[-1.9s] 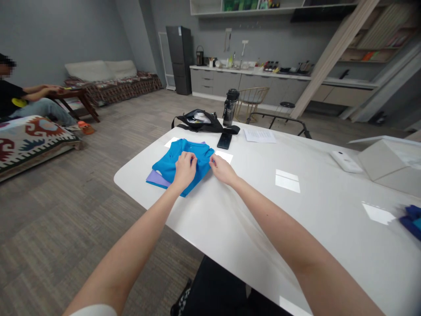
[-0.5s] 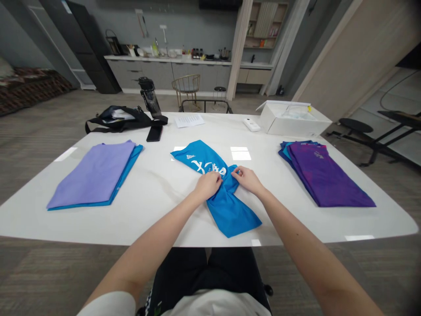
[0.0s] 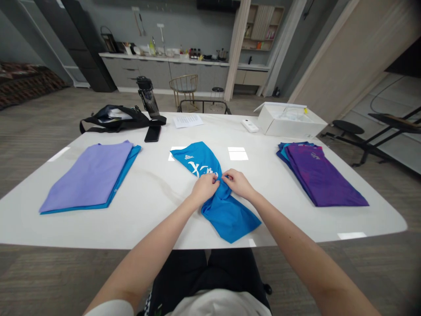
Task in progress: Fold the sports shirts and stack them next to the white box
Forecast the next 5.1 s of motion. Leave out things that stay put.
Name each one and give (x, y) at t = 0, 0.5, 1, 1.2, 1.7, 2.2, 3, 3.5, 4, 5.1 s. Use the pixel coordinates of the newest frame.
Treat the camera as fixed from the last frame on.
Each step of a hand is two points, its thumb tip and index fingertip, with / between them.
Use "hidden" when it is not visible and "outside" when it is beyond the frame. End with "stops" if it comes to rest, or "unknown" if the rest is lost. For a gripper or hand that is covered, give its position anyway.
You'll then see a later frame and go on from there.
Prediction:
blue sports shirt with white logos: (216, 188) (209, 188) (205, 190) (202, 191) (196, 192) (194, 191) (212, 193) (209, 183) (209, 184) (213, 186)
left hand: (219, 181)/(219, 183) (181, 174)/(180, 178) (191, 183)/(190, 173) (191, 182)/(193, 181) (174, 170)/(176, 176) (169, 167)/(170, 170) (204, 167)/(202, 169) (144, 179)/(142, 179) (183, 166)/(182, 161) (193, 165)/(188, 160)
right hand: (223, 177)/(221, 179) (236, 181)/(237, 183) (217, 188)/(216, 183) (212, 196)/(213, 196) (210, 181)/(209, 181) (200, 175)/(203, 176) (211, 178)/(214, 178) (263, 191)/(266, 193) (230, 172)/(234, 174) (224, 166)/(226, 162)

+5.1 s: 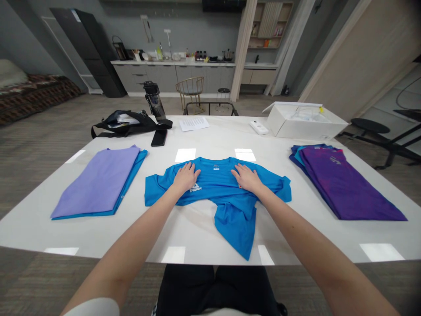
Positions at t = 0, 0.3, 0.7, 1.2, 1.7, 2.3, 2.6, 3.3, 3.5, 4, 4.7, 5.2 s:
blue sports shirt with white logos: (220, 192) (220, 190) (219, 185) (219, 186) (221, 172) (223, 167) (224, 165) (227, 167) (227, 167) (226, 169) (226, 160) (226, 164)
left hand: (199, 170)/(194, 164) (201, 163)/(197, 157) (204, 150)/(200, 145) (201, 141)/(199, 143) (202, 125)/(200, 123) (182, 144)/(181, 142) (178, 149)/(178, 148) (188, 146)/(183, 143) (194, 141)/(190, 138) (210, 139)/(206, 135) (222, 184)/(224, 176) (216, 205)/(221, 197)
right hand: (231, 171)/(233, 166) (228, 164)/(233, 157) (227, 152)/(233, 146) (236, 143)/(238, 144) (232, 126)/(233, 125) (254, 145)/(261, 143) (271, 146)/(272, 144) (257, 147)/(260, 144) (251, 142)/(254, 139) (233, 141)/(236, 136) (244, 175)/(244, 175) (244, 185)/(246, 185)

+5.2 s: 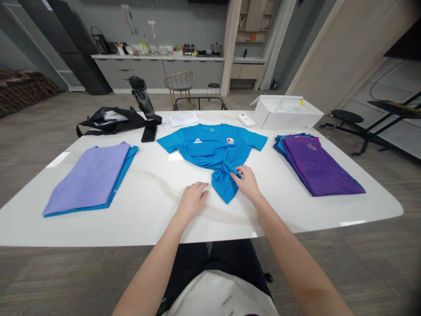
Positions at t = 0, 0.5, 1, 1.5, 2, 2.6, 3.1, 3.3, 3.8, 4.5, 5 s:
blue sports shirt with white logos: (214, 154) (215, 157) (211, 164) (207, 164) (209, 167) (214, 175) (217, 183) stops
left hand: (206, 192)/(210, 185) (208, 191)/(216, 188) (179, 208)/(185, 204) (169, 197)/(171, 195) (156, 210)/(162, 209) (161, 223)/(170, 218) (153, 232)/(162, 224) (158, 239)/(165, 233) (175, 240)/(179, 236) (163, 237)/(172, 233) (177, 233)/(183, 233)
right hand: (232, 173)/(233, 172) (224, 195)/(225, 186) (227, 201)/(231, 187) (218, 199)/(225, 191) (255, 199)/(248, 190) (275, 212)/(267, 204) (290, 225)/(280, 215) (295, 232)/(286, 228) (274, 234)/(270, 229) (293, 228)/(284, 224) (288, 224)/(280, 220)

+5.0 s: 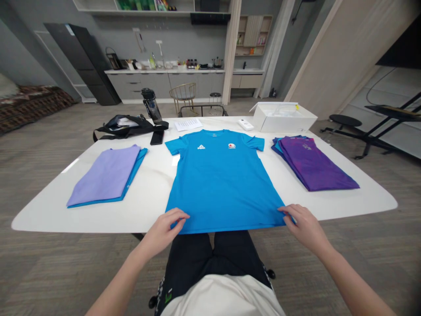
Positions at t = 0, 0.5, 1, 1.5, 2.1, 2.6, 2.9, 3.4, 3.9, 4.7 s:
blue sports shirt with white logos: (220, 178) (218, 173) (221, 177) (220, 176) (220, 173) (220, 173) (219, 172) (216, 166) (216, 169) (219, 172)
left hand: (184, 219)/(190, 220) (192, 210)/(193, 205) (193, 147)/(190, 141) (187, 142)/(172, 142) (186, 139)/(173, 139) (185, 136)/(180, 132) (197, 133)/(194, 133) (200, 128)/(199, 126) (211, 142)/(207, 138) (216, 197)/(218, 183)
right hand: (284, 214)/(278, 211) (258, 196)/(263, 200) (236, 147)/(237, 147) (244, 137)/(255, 136) (240, 134)/(247, 134) (241, 132)/(245, 131) (233, 132)/(234, 133) (224, 127)/(226, 127) (221, 138)/(225, 135) (220, 193)/(219, 180)

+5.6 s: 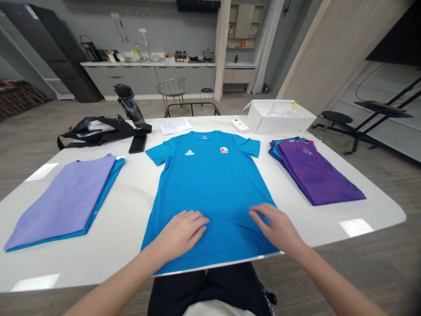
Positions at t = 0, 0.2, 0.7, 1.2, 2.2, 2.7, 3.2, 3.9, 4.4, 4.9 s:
blue sports shirt with white logos: (209, 195) (209, 195) (216, 180) (217, 181) (209, 181) (208, 187) (211, 191) stops
left hand: (204, 227)/(211, 223) (216, 171)/(220, 165) (242, 142)/(241, 138) (243, 142)/(241, 138) (146, 146)/(150, 148) (163, 165)/(166, 164) (152, 216)/(154, 207) (150, 265)/(156, 258) (174, 261)/(172, 257) (194, 261)/(190, 259)
right hand: (252, 212)/(248, 212) (249, 153)/(248, 152) (245, 146)/(250, 141) (244, 147)/(248, 143) (161, 148)/(165, 144) (165, 168)/(165, 164) (154, 218)/(154, 201) (164, 269)/(157, 266) (254, 227)/(254, 228) (261, 244)/(262, 246)

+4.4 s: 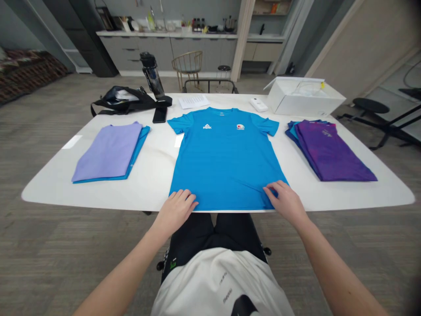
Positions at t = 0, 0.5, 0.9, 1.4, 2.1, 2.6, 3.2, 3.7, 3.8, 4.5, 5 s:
blue sports shirt with white logos: (225, 156) (224, 160) (225, 160) (224, 161) (224, 163) (225, 169) (226, 173) stops
left hand: (196, 203)/(194, 201) (212, 205)/(208, 205) (221, 210)/(219, 211) (223, 209)/(220, 210) (218, 201)/(211, 203) (203, 192)/(196, 199) (215, 158)/(213, 147) (193, 123)/(181, 120) (193, 124)/(179, 122) (191, 120)/(177, 119) (239, 108)/(240, 105)
right hand: (264, 189)/(264, 190) (268, 201)/(269, 204) (258, 210)/(259, 212) (259, 210)/(262, 214) (269, 195)/(277, 205) (273, 190)/(285, 205) (238, 153)/(239, 144) (255, 125)/(264, 123) (255, 126)/(264, 123) (256, 120)/(268, 120) (278, 122)/(279, 122)

